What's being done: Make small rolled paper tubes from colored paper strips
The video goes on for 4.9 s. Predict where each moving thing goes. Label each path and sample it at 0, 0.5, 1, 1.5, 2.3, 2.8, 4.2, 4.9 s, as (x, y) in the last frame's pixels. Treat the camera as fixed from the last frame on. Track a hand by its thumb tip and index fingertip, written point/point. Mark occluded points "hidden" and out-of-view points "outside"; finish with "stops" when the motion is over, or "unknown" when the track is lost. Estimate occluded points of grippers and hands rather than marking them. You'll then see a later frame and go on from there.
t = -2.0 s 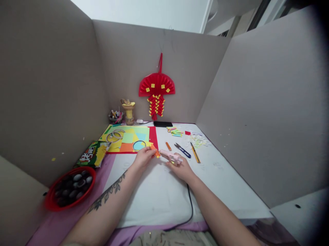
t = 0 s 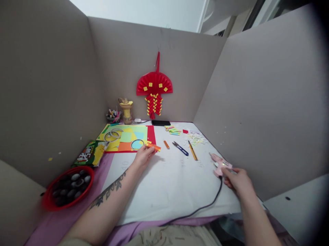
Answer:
pink hot glue gun: (203, 161) (221, 165) stops
orange paper tube with yellow ends: (154, 147) (158, 149) (159, 149) (160, 149) (160, 151) (160, 150) (161, 148) (163, 151)
left hand: (155, 147)/(154, 147) (159, 150)/(156, 148) (160, 151)/(157, 149) (159, 150)/(157, 148) (157, 152)/(158, 151) (159, 153)/(159, 151) (160, 150)/(156, 146) (161, 151)/(157, 148)

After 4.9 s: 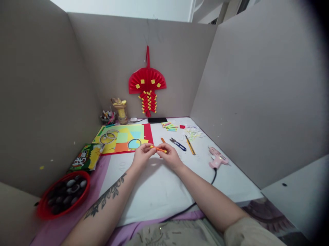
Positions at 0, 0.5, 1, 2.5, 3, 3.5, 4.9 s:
orange paper tube with yellow ends: (159, 149) (152, 148) (152, 149) (157, 147) (152, 149) (156, 155) (158, 150)
left hand: (156, 150)/(153, 147) (154, 151)/(153, 146) (154, 152)/(153, 146) (155, 149)/(153, 147) (151, 146)/(150, 144) (158, 153)/(158, 153) (159, 155)/(156, 154)

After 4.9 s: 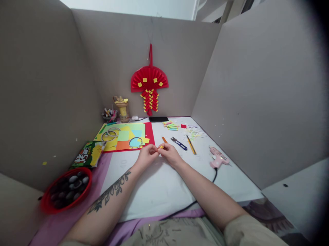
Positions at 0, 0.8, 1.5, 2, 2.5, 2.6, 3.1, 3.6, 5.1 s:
dark blue thread snips: (179, 143) (179, 143) (179, 143) (179, 143) (179, 143) (179, 143) (179, 143) (179, 143) (168, 142)
left hand: (160, 153)/(158, 152) (157, 148)/(153, 147) (157, 147)/(151, 144) (156, 146)/(151, 144) (156, 146)/(151, 144) (155, 146)/(151, 144) (154, 144)/(150, 144) (155, 145)/(151, 144) (158, 147)/(158, 145)
right hand: (158, 149)/(159, 150) (155, 152)/(156, 152) (156, 154)/(155, 152) (155, 155)/(155, 153) (154, 156)/(155, 152) (155, 156)/(155, 152) (158, 152)/(158, 149) (155, 153)/(158, 152) (165, 144)/(163, 142)

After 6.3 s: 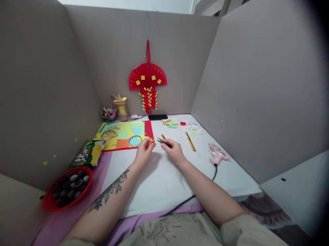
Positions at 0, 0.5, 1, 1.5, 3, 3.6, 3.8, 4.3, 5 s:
orange paper tube with yellow ends: (150, 143) (149, 142) (149, 143) (155, 146) (158, 147) (154, 145) stops
left hand: (154, 143)/(154, 142) (153, 142)/(153, 143) (150, 142)/(146, 140) (153, 142)/(151, 142) (158, 148)/(161, 147) (155, 143)/(156, 150) (154, 143)/(155, 150) (154, 144)/(156, 149) (156, 144)/(157, 146)

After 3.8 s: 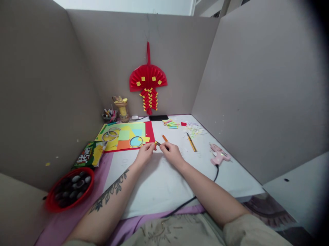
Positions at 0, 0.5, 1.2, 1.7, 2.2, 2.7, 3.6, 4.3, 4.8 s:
dark blue thread snips: (161, 145) (159, 145) (159, 144) (160, 145) (160, 145) (160, 146) (161, 145) (161, 145) (169, 139)
right hand: (160, 146)/(160, 148) (160, 146)/(160, 149) (161, 144)/(161, 149) (161, 144)/(161, 150) (161, 144)/(162, 150) (161, 144)/(161, 150) (162, 145)/(161, 150) (162, 145)/(162, 150) (169, 141)/(168, 140)

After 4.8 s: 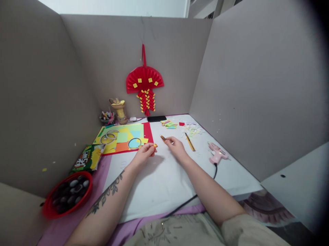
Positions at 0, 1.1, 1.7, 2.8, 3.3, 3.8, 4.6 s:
orange paper tube with yellow ends: (154, 149) (158, 148) (157, 145) (170, 122) (168, 122) stops
dark blue thread snips: (167, 140) (179, 140) stops
left hand: (155, 146)/(156, 148) (155, 150)/(156, 148) (151, 146)/(151, 145) (152, 148)/(153, 148) (152, 147)/(153, 147) (128, 142)/(127, 139) (135, 148)/(136, 147)
right hand: (167, 141)/(166, 140) (164, 146)/(165, 149) (162, 144)/(162, 144) (173, 121)/(173, 120) (171, 120)/(171, 119) (164, 137)/(165, 137) (146, 143)/(147, 142)

